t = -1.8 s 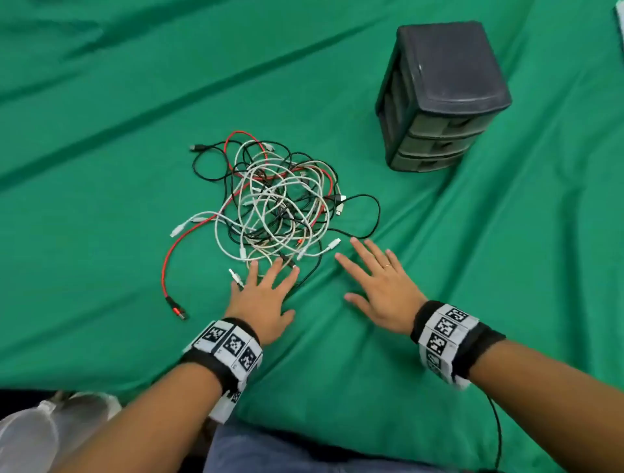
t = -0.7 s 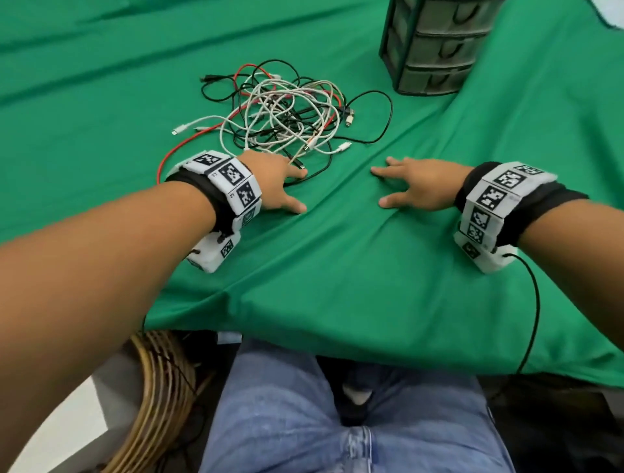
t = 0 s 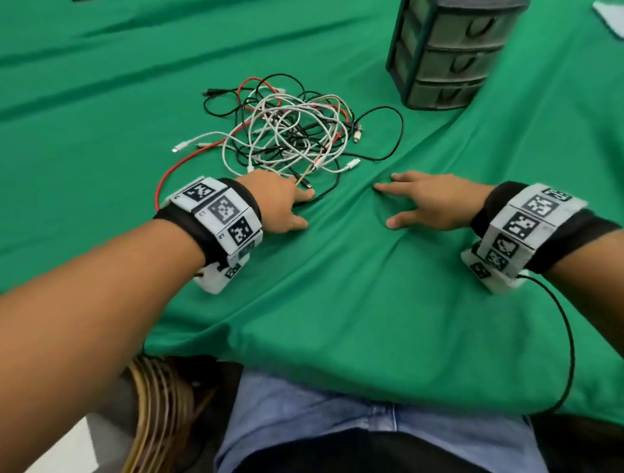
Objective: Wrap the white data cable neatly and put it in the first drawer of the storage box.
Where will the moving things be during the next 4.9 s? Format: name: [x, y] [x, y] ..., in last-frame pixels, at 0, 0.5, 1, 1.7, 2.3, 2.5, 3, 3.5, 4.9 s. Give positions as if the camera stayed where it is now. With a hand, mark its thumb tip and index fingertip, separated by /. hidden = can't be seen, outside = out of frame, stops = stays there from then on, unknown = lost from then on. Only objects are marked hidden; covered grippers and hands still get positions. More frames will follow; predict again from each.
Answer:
white data cable: [283, 135] [283, 135] [283, 135] [305, 109] [371, 129] [348, 143] [335, 144] [353, 138] [407, 131]
tangle of mixed cables: [294, 133] [294, 133] [294, 133] [304, 110] [351, 130] [353, 143] [345, 139] [372, 137] [421, 145]
red cable: [234, 132] [234, 132] [234, 132] [234, 132] [294, 122] [305, 122] [340, 95] [340, 95] [339, 171]
left hand: [309, 222]/[316, 188] [303, 214]/[313, 193] [299, 203]/[317, 186] [330, 161]/[330, 153] [368, 162]/[373, 140] [308, 153]/[307, 125] [260, 180]/[264, 167] [312, 118]/[312, 122] [303, 203]/[290, 193]
right hand: [386, 225]/[375, 183] [384, 223]/[375, 182] [383, 220]/[373, 179] [363, 173]/[354, 132] [416, 176]/[437, 167] [472, 162]/[438, 164] [373, 163]/[359, 141] [390, 167]/[376, 151] [373, 183]/[366, 170]

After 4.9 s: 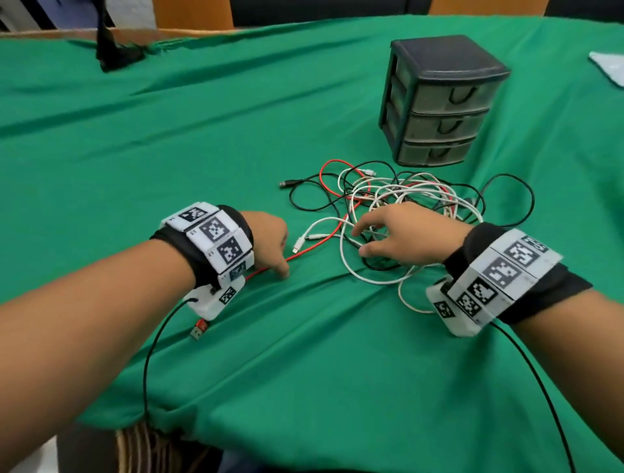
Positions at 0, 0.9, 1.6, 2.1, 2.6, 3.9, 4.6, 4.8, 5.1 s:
white data cable: [390, 200] [395, 235] [410, 221] [404, 223] [411, 227] [406, 226] stops
tangle of mixed cables: [405, 215] [421, 221] [409, 225] [410, 226] [405, 226] [408, 222] stops
red cable: [322, 241] [376, 208] [335, 245] stops
dark three-drawer storage box: [441, 100] [441, 100] [441, 100] [441, 100] [441, 100] [434, 102] [427, 101] [426, 102] [417, 103]
left hand: [287, 270]/[275, 259] [374, 177]/[380, 173] [359, 223]/[380, 209] [377, 249]/[403, 203] [372, 245]/[361, 240] [371, 246]/[370, 243] stops
right hand: [357, 251]/[351, 236] [359, 217]/[361, 184] [440, 197]/[428, 193] [421, 203]/[428, 210] [458, 134]/[451, 150] [449, 135]/[474, 123] [455, 140]/[465, 127] [446, 143]/[459, 132] [448, 156]/[448, 148]

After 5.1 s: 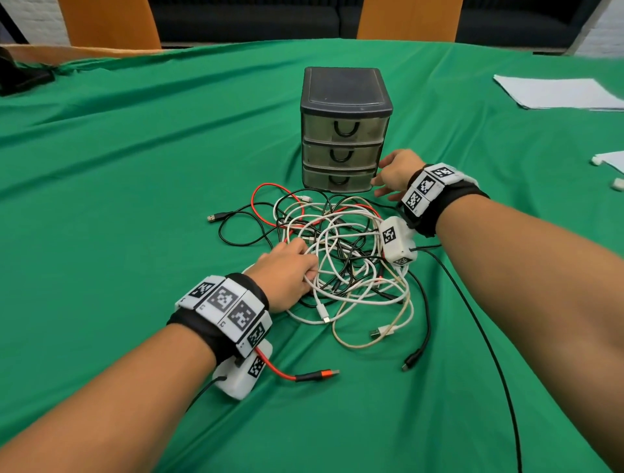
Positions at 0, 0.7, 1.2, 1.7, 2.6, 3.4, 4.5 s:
white data cable: [341, 258] [327, 264] [346, 139] [320, 151] [336, 211] [312, 231] [361, 171]
tangle of mixed cables: [337, 256] [342, 271] [334, 272] [334, 272] [334, 272] [334, 272] [353, 259]
red cable: [275, 278] [272, 288] [267, 294] [265, 292] [280, 289] [275, 290] [275, 290]
left hand: [311, 279]/[307, 279] [296, 245]/[329, 227] [305, 233]/[311, 226] [288, 219]/[272, 256] [335, 196]/[342, 235] [331, 129]/[335, 170] [380, 232]/[378, 219]
right hand: [380, 179]/[380, 169] [319, 223]/[311, 216] [410, 89]/[407, 111] [400, 144]/[397, 108] [328, 188]/[312, 183] [300, 257]/[311, 262] [379, 121]/[369, 142]

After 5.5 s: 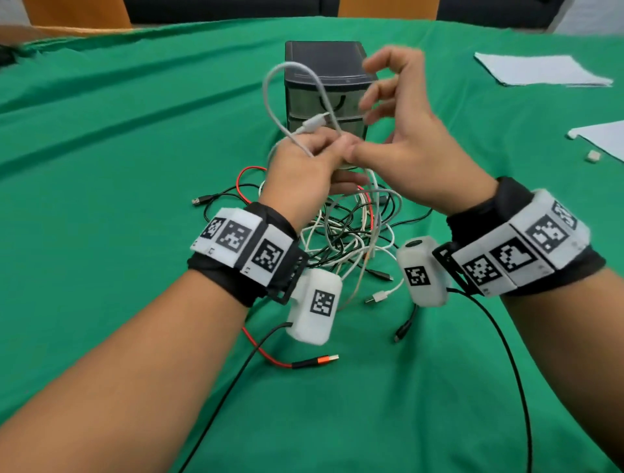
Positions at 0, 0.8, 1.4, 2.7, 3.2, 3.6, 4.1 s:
white data cable: [327, 122] [355, 126] hidden [305, 166] [332, 142] [295, 154] [347, 179]
tangle of mixed cables: [343, 229] [331, 216] hidden [328, 233] stops
left hand: [346, 145]/[359, 151] [359, 216]/[364, 220] unknown
right hand: [353, 150]/[367, 83] [391, 102]/[394, 105] unknown

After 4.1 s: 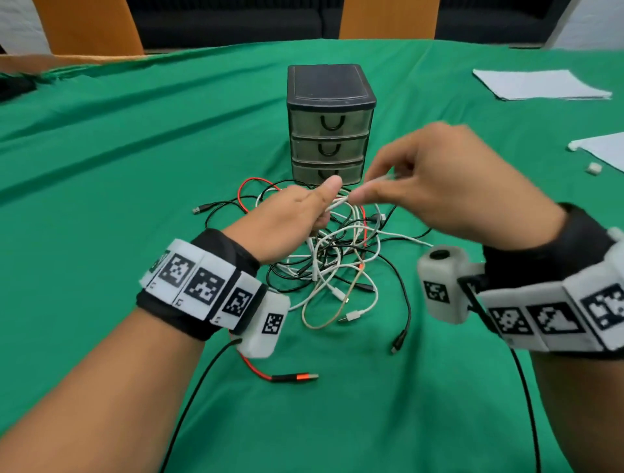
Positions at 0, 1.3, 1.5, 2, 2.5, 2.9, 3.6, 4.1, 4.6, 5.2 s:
white data cable: [346, 197] [335, 187] [357, 173] [326, 165] [246, 67] [325, 183] [269, 134] [231, 133] [294, 162] [345, 156]
left hand: [340, 178]/[309, 227] [348, 146]/[323, 205] [344, 156]/[328, 234] [358, 157]/[328, 219] [282, 49]/[289, 86] [373, 186]/[311, 220] [316, 124]/[259, 166] [266, 111]/[221, 155] [318, 143]/[287, 181] [379, 162]/[335, 208]
right hand: [344, 196]/[367, 200] [341, 203]/[352, 209] [348, 176]/[352, 173] [338, 166]/[330, 167] [307, 232]/[308, 240] [355, 235]/[346, 236] [433, 157]/[424, 149] [483, 136]/[447, 161] [392, 163]/[401, 114] [357, 149]/[349, 130]

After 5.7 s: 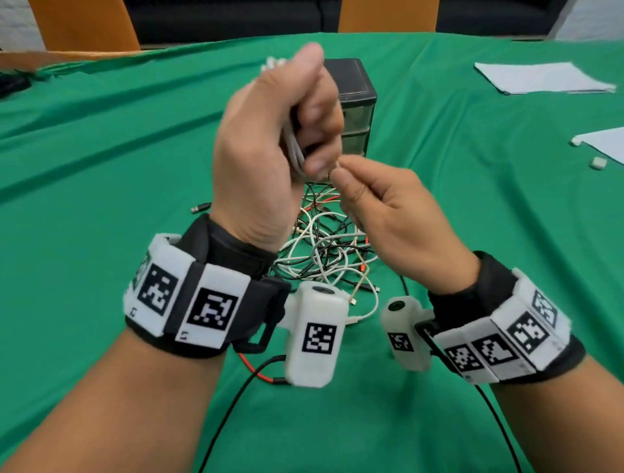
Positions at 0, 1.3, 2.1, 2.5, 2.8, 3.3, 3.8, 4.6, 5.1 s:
white data cable: [291, 132] [328, 218] [335, 249] [339, 237] [329, 223] [330, 228] [322, 241] [318, 278] [315, 281]
left hand: [318, 69]/[312, 128] [344, 169]/[319, 228] [329, 193]/[318, 231] [341, 181]/[340, 216] [306, 172]/[304, 211] [320, 177]/[315, 213] [310, 189]/[309, 227] [299, 237]/[308, 263] [294, 248]/[303, 272]
right hand: [330, 171]/[308, 171] [320, 192]/[316, 200] [339, 217]/[336, 228] [340, 185]/[354, 190] [339, 195]/[329, 193] [329, 239]/[345, 187] [320, 256]/[329, 205] [322, 270]/[320, 258] [331, 272]/[324, 267]

